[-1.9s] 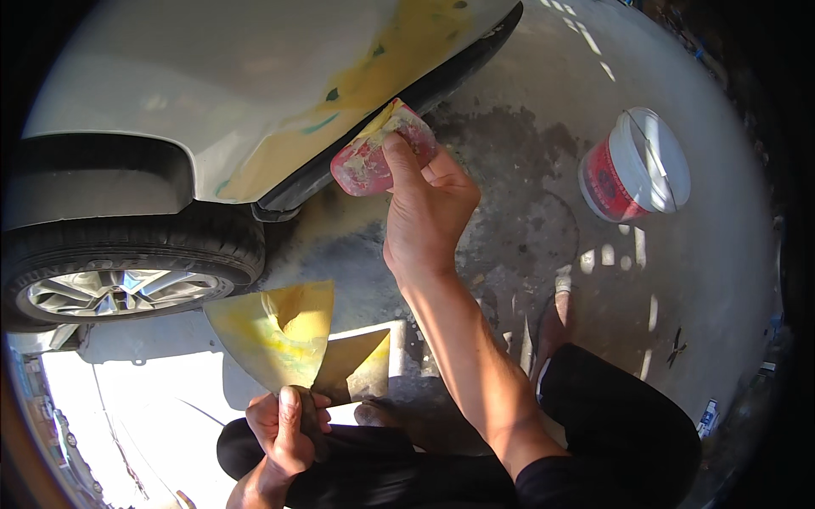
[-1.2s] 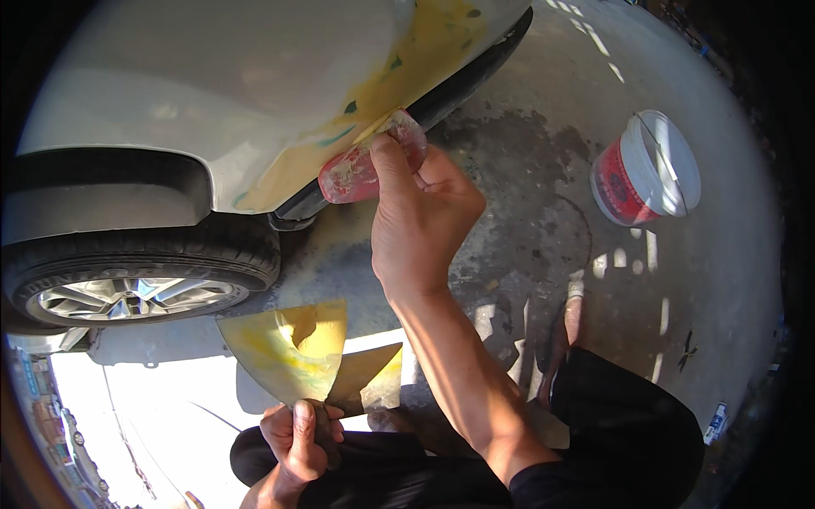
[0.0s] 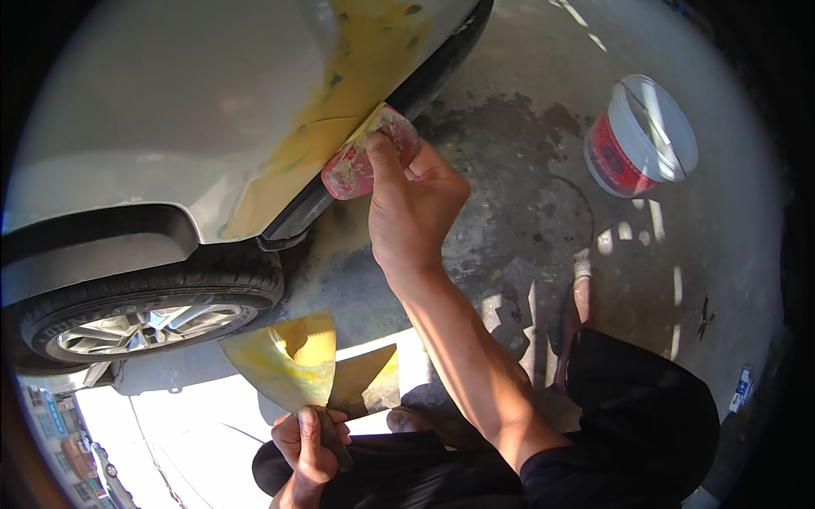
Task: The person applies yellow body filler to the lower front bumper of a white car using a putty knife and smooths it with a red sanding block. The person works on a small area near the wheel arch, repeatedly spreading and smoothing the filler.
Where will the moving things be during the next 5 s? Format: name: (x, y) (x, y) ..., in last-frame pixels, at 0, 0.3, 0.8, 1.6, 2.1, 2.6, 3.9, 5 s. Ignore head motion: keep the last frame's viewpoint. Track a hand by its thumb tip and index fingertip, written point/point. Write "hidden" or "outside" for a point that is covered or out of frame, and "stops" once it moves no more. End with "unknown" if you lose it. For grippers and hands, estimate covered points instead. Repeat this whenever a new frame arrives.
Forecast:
red plastic filler spreader: (367, 153) (339, 160) (369, 185) (328, 194) (282, 211) (340, 203) (239, 239) (330, 186)
pair of wide putty knives with yellow filler: (301, 369) (298, 370) (294, 366) (291, 372) (287, 379) (287, 378) (281, 385) (290, 379)
right hand: (375, 135)/(373, 121) (338, 145)/(337, 137) (385, 176)/(375, 170) (340, 179)/(338, 196) (273, 201)/(278, 189) (349, 200)/(345, 198) (244, 243)/(237, 216) (337, 171)/(335, 170)

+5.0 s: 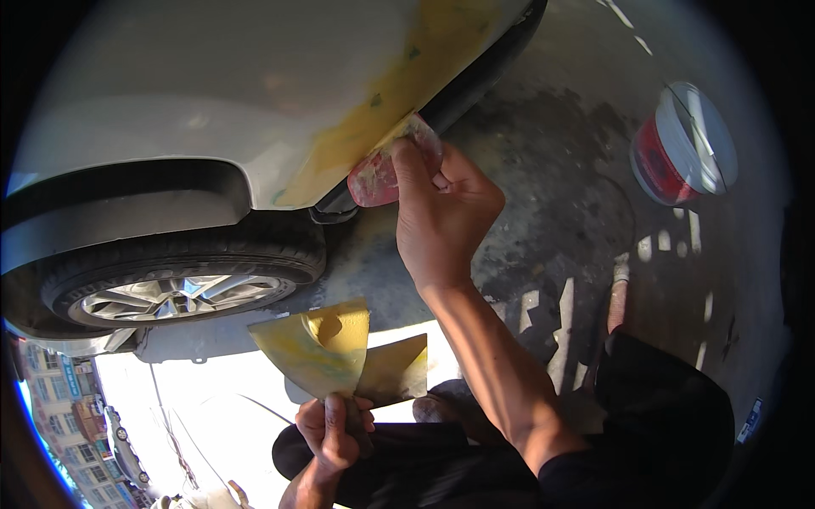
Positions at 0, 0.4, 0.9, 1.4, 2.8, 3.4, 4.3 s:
red plastic filler spreader: (392, 162) (339, 173) (429, 175) (512, 179) (376, 190) (358, 202) (324, 209)
pair of wide putty knives with yellow filler: (327, 356) (327, 359) (325, 352) (405, 311) (277, 383) (274, 370) (259, 383)
left hand: (328, 396)/(364, 406) (329, 396)/(365, 408) (325, 393)/(362, 409) (392, 355)/(421, 379) (286, 431)/(329, 432) (271, 409)/(313, 424) (251, 417)/(293, 429)
right hand: (401, 147)/(398, 146) (343, 169)/(342, 148) (441, 170)/(442, 159) (539, 164)/(527, 147) (394, 176)/(383, 170) (385, 187)/(376, 176) (328, 198)/(318, 182)

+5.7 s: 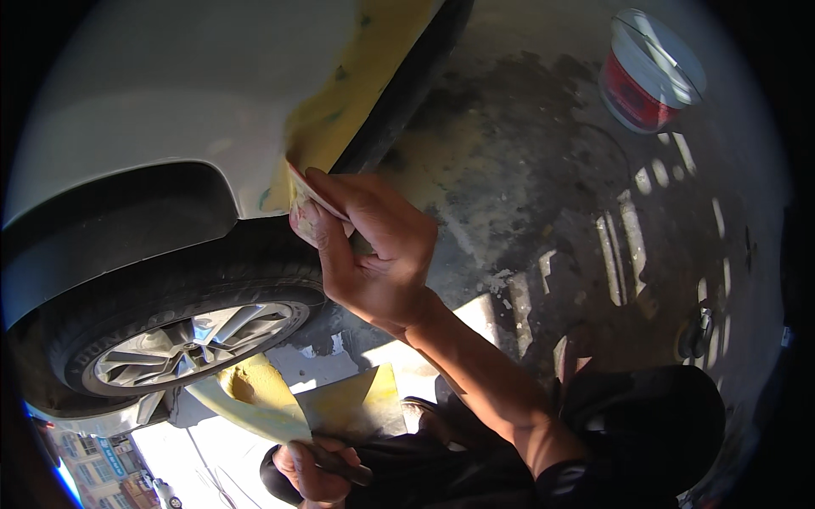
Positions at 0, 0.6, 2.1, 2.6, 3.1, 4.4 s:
red plastic filler spreader: (313, 201) (361, 167) (437, 327) (433, 307) (437, 261) (431, 288)
pair of wide putty knives with yellow filler: (275, 407) (278, 400) (360, 363) (377, 365) (425, 394) (359, 357)
left hand: (276, 442)/(328, 447) (279, 436)/(328, 441) (338, 417)/(379, 438) (359, 423)/(395, 440) (387, 436)/(416, 463) (339, 411)/(382, 435)
right hand: (319, 206)/(309, 169) (375, 146)/(366, 149) (438, 321)/(421, 319) (440, 313)/(426, 290) (435, 224)/(400, 213) (439, 286)/(420, 271)

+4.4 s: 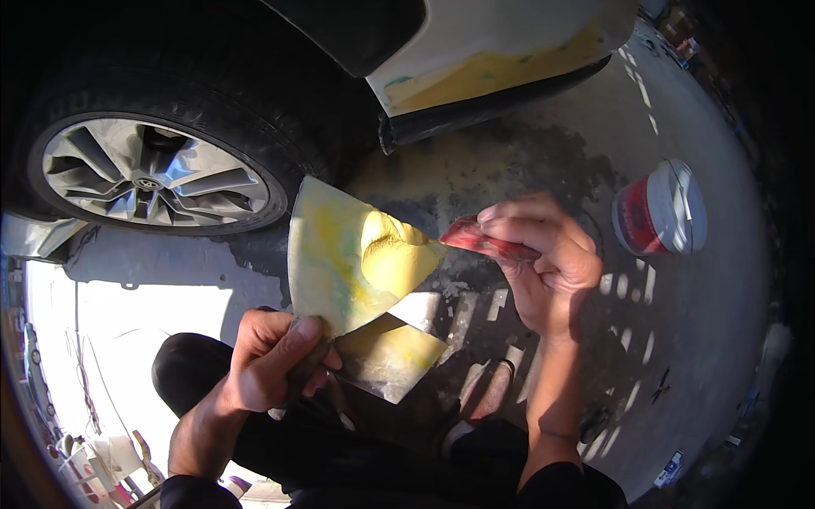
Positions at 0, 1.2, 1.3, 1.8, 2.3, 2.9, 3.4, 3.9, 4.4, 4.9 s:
red plastic filler spreader: (484, 241) (497, 108) (494, 106) (426, 113) (404, 141) (425, 105) (427, 128) (391, 114) (479, 100) (389, 122)
pair of wide putty knives with yellow filler: (355, 274) (321, 311) (308, 319) (281, 332) (280, 332) (278, 336) (285, 338) stops
left hand: (307, 318)/(331, 366) (284, 356)/(307, 393) (273, 362)/(294, 397) (250, 369)/(277, 401) (249, 369)/(276, 400) (247, 373)/(271, 408) (256, 374)/(278, 410) (256, 375)/(278, 410) (261, 372)/(281, 409) (262, 373)/(268, 413)
right hand: (486, 244)/(490, 221) (492, 124)/(505, 89) (489, 120)/(503, 84) (430, 124)/(433, 92) (420, 148)/(419, 116) (435, 118)/(433, 84) (437, 137)/(438, 103) (418, 126)/(402, 94) (472, 108)/(483, 79) (404, 134)/(394, 104)

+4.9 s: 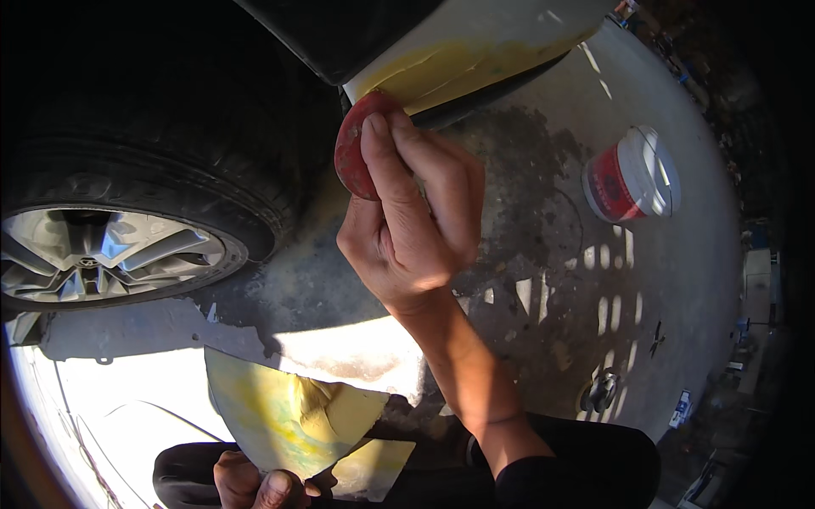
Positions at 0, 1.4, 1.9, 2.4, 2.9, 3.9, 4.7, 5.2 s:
red plastic filler spreader: (362, 144) (521, 95) (403, 133) (426, 184) (380, 170) (389, 177) (383, 157) (387, 143)
pair of wide putty knives with yellow filler: (295, 421) (301, 428) (298, 425) (297, 421) (277, 410) (272, 402) (263, 402) (262, 403)
left hand: (286, 476)/(304, 504) (297, 483)/outside (295, 479)/outside (288, 481)/(314, 490) (256, 470)/(295, 478) (243, 467)/(285, 473) (238, 460)/(274, 460) (238, 464)/(274, 466)
right hand: (380, 155)/(371, 121) (507, 107)/(535, 74) (407, 144)/(414, 111) (414, 189)/(428, 161) (397, 155)/(404, 138) (418, 163)/(410, 156) (408, 144)/(403, 131) (422, 123)/(410, 119)

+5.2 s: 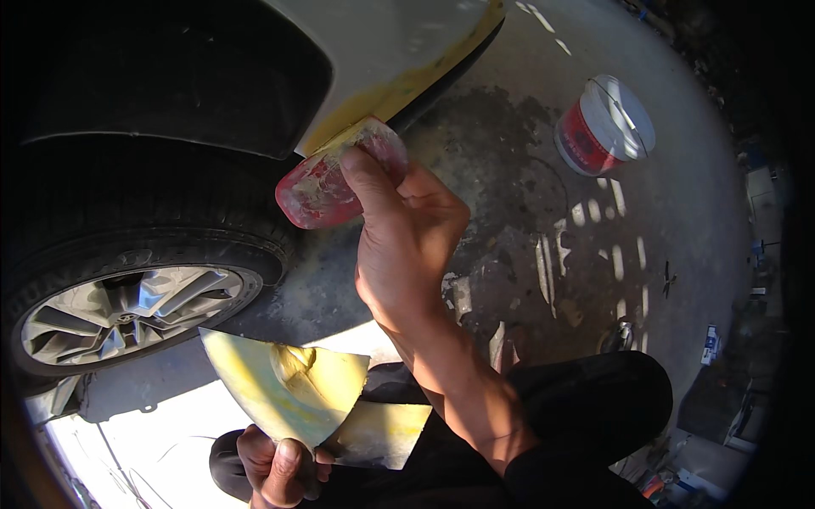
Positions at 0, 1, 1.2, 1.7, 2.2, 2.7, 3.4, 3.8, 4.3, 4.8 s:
red plastic filler spreader: (339, 176) (448, 288) (466, 295) (489, 272) (473, 233) (453, 271) (466, 215) (451, 268) (454, 145) (410, 122)
pair of wide putty knives with yellow filler: (294, 393) (375, 354) (376, 349) (392, 337) (393, 337) (397, 338) (369, 321) (373, 327) (322, 350) (313, 396)
left hand: (280, 444)/(312, 446) (355, 416)/(382, 438) (358, 414)/(386, 436) (383, 397)/(401, 425) (369, 394)/(399, 421) (365, 397)/(402, 428) (350, 380)/(388, 406) (361, 382)/(386, 407) (312, 406)/(354, 427) (307, 449)/(342, 462)
right hand: (360, 154)/(351, 152) (451, 292)/(433, 262) (481, 302)/(456, 276) (490, 270)/(482, 241) (484, 217)/(462, 195) (454, 255)/(432, 243) (475, 206)/(465, 196) (471, 285)/(462, 276) (456, 156)/(457, 125) (406, 129)/(410, 102)

